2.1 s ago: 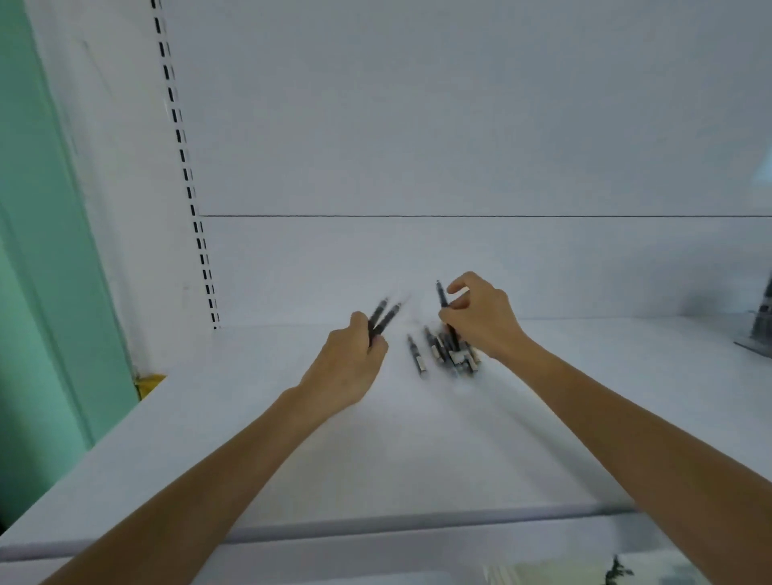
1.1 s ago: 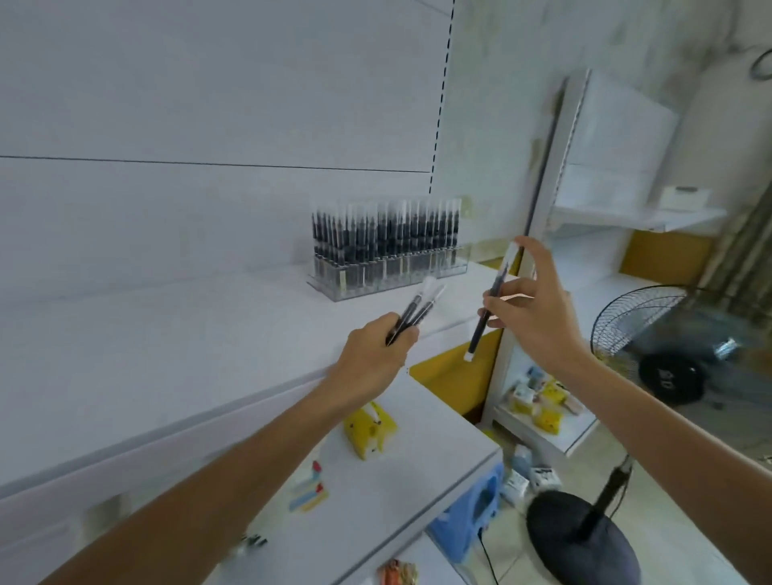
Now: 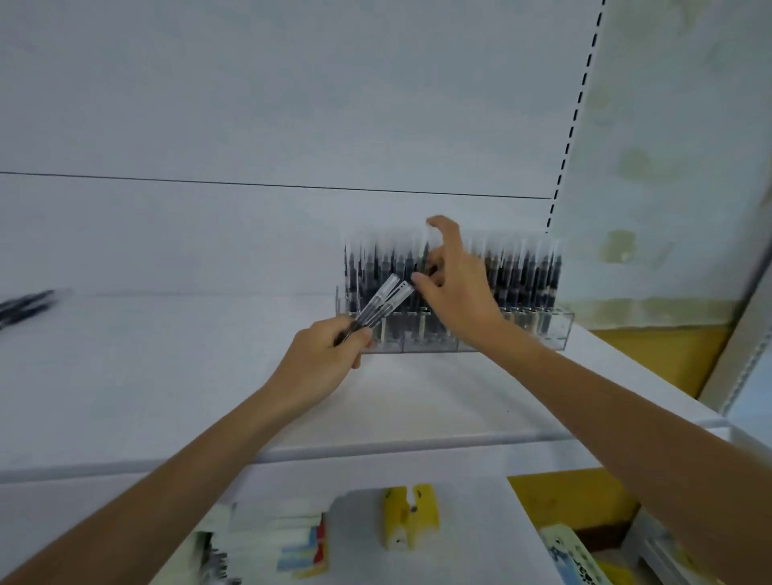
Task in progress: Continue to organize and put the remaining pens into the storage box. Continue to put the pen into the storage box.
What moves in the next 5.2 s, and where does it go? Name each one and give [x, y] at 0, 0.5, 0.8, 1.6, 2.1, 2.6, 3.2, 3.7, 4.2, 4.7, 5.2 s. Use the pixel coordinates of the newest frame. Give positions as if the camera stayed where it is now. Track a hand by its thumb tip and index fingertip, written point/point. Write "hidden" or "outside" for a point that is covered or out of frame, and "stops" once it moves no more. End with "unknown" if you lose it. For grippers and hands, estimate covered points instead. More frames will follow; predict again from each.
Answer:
black pen with clear cap: [381, 310] [411, 286] [432, 280] [453, 248] [439, 280] hidden hidden hidden hidden hidden hidden
black pen with clear cap: [369, 308] [396, 286] [420, 286] [383, 310] [395, 309] [425, 281] [459, 249] hidden hidden hidden hidden
left hand: [365, 323]/[371, 347] [398, 303]/[404, 327] [424, 304]/[436, 322] [376, 320]/[390, 342] [386, 322]/[398, 346] [421, 301]/[435, 313] [426, 371]/[419, 357] [418, 366]/[419, 365] outside outside outside
right hand: [415, 269]/[425, 216] [439, 267]/[435, 248] [436, 273]/[444, 236] [457, 231]/[466, 184] [429, 278]/[423, 231] [412, 280]/[422, 240] [457, 235]/[465, 195] [446, 248]/[447, 223] [44, 253]/[51, 213] outside outside

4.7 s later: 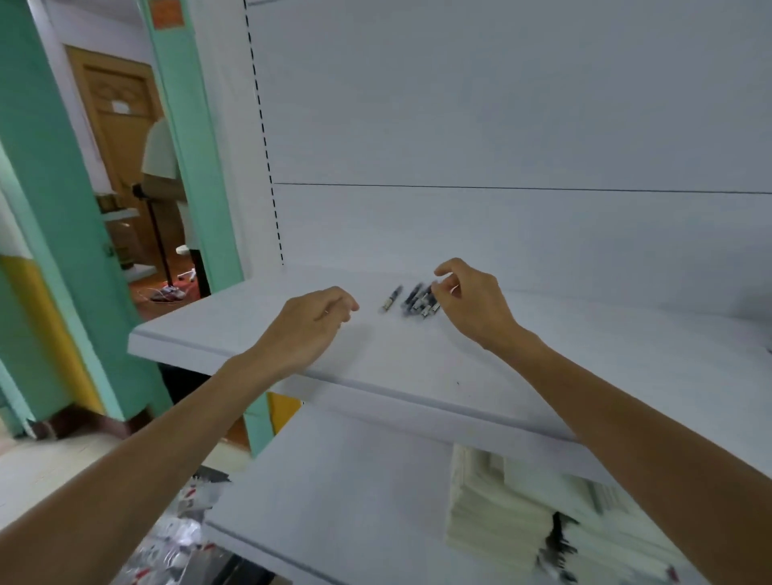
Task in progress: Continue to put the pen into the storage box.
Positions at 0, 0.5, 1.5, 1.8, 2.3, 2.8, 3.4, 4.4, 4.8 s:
black pen with clear cap: hidden hidden [416, 301] [406, 263] [515, 269] outside outside outside hidden
black pen with clear cap: hidden hidden hidden [371, 276] [448, 280] outside outside outside outside
black pen with clear cap: [392, 298] [389, 292] [385, 282] [368, 273] [438, 275] outside outside outside outside
left hand: [344, 297]/[360, 310] [390, 292]/[399, 289] [380, 287]/[380, 281] [360, 282]/[361, 287] [443, 283]/[431, 298] outside outside outside outside
right hand: [436, 281]/[434, 272] [429, 264]/[423, 257] [406, 272]/[402, 268] [409, 263]/[405, 250] [500, 276]/[503, 290] outside outside outside outside

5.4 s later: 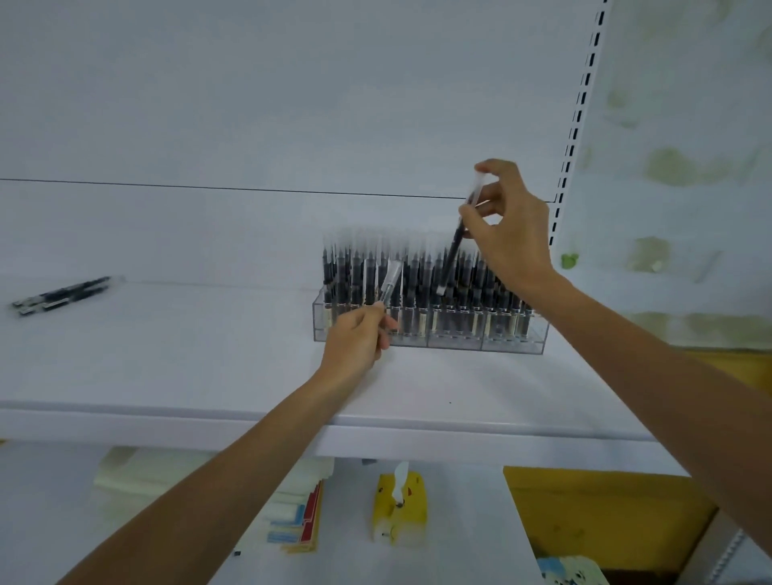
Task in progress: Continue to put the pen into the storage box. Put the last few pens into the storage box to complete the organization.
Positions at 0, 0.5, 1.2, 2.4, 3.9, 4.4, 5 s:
black pen with clear cap: [460, 235] [447, 280] hidden hidden hidden hidden hidden
black pen with clear cap: [387, 291] [383, 290] [446, 252] hidden hidden hidden hidden
black pen with clear cap: hidden hidden hidden hidden [80, 288] [65, 300] [62, 262]
black pen with clear cap: hidden hidden hidden hidden [57, 289] [31, 285] outside
left hand: [378, 299]/[396, 330] [376, 308]/[392, 323] [418, 325]/[420, 332] [308, 327]/[313, 325] [56, 291]/[65, 278] [5, 289]/[19, 293] outside
right hand: [467, 202]/[477, 165] [439, 267]/[440, 230] [463, 220]/[479, 185] [317, 217]/[319, 204] [91, 270]/[103, 259] [83, 277]/[90, 288] [83, 259]/[73, 195]

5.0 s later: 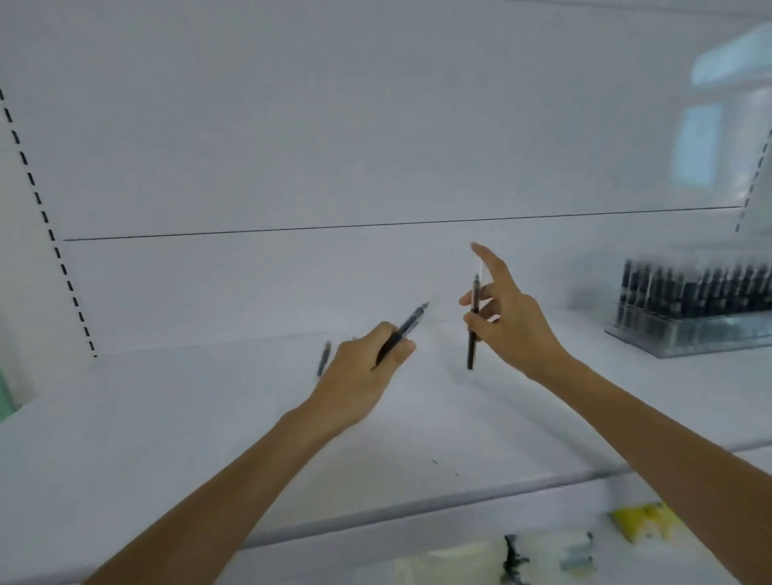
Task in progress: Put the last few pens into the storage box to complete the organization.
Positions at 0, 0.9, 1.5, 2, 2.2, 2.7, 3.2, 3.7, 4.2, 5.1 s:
black pen with clear cap: [474, 316] outside outside outside outside hidden hidden hidden hidden hidden
black pen with clear cap: [402, 332] outside outside outside outside outside outside outside outside outside
left hand: [411, 335]/[400, 355] outside outside outside outside outside outside outside outside outside
right hand: [468, 310]/[467, 243] outside outside outside outside outside outside outside outside outside

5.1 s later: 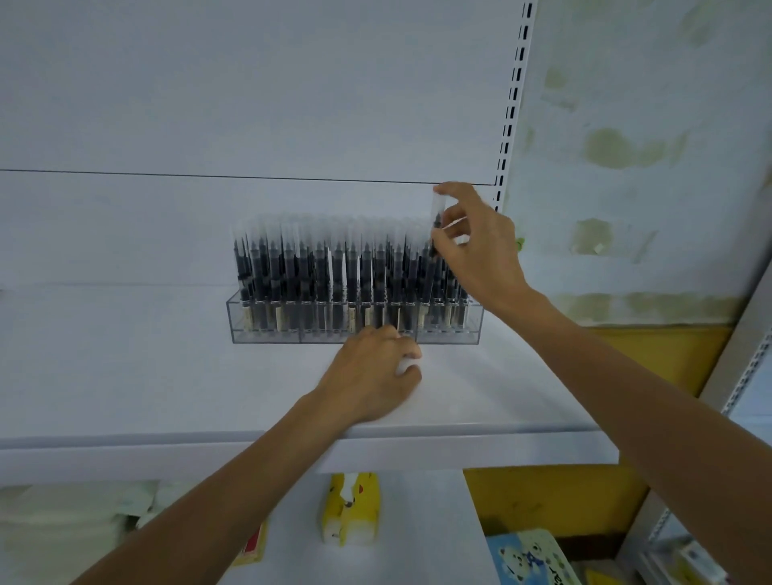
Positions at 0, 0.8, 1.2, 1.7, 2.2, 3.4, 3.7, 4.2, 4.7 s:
black pen with clear cap: hidden outside outside outside outside outside [22, 328] [268, 438] [404, 335]
black pen with clear cap: hidden outside outside outside outside outside outside [209, 375] [330, 322]
black pen with clear cap: hidden outside outside outside hidden outside outside [228, 362] [334, 319]
left hand: [417, 355]/[423, 341] [121, 330]/[141, 320] outside outside outside outside outside [204, 393]/[162, 409] [310, 330]/[306, 350]
right hand: [438, 229]/[434, 189] [151, 254]/[161, 210] outside outside outside outside [17, 306]/[38, 245] [275, 394]/[305, 331] [424, 295]/[461, 239]

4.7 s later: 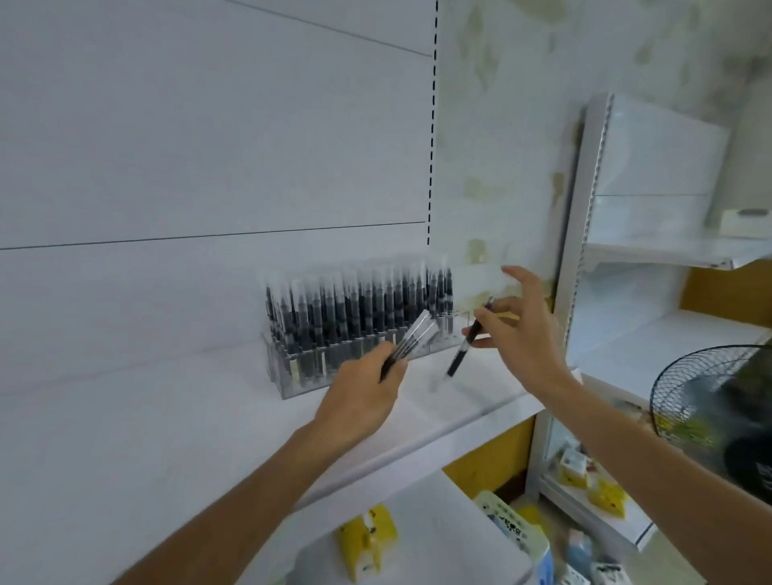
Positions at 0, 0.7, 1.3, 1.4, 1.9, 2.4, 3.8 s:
black pen with clear cap: [469, 339] [449, 274] hidden hidden hidden hidden hidden
black pen with clear cap: [413, 345] [422, 322] [456, 291] [463, 287] [479, 263] [464, 290] hidden
black pen with clear cap: [404, 344] [408, 324] [431, 296] [438, 293] [430, 322] [432, 318] [452, 291]
left hand: [406, 354]/[398, 373] [416, 333]/[415, 354] [449, 305]/[454, 321] [456, 302]/[464, 316] [446, 330]/[451, 345] [446, 325]/[449, 343] [464, 361]/[453, 355]
right hand: [479, 307]/[498, 266] [442, 269]/[445, 233] [452, 303]/[454, 288] [457, 289]/[455, 283] [474, 250]/[477, 221] [460, 277]/[457, 243] [459, 281]/[450, 251]

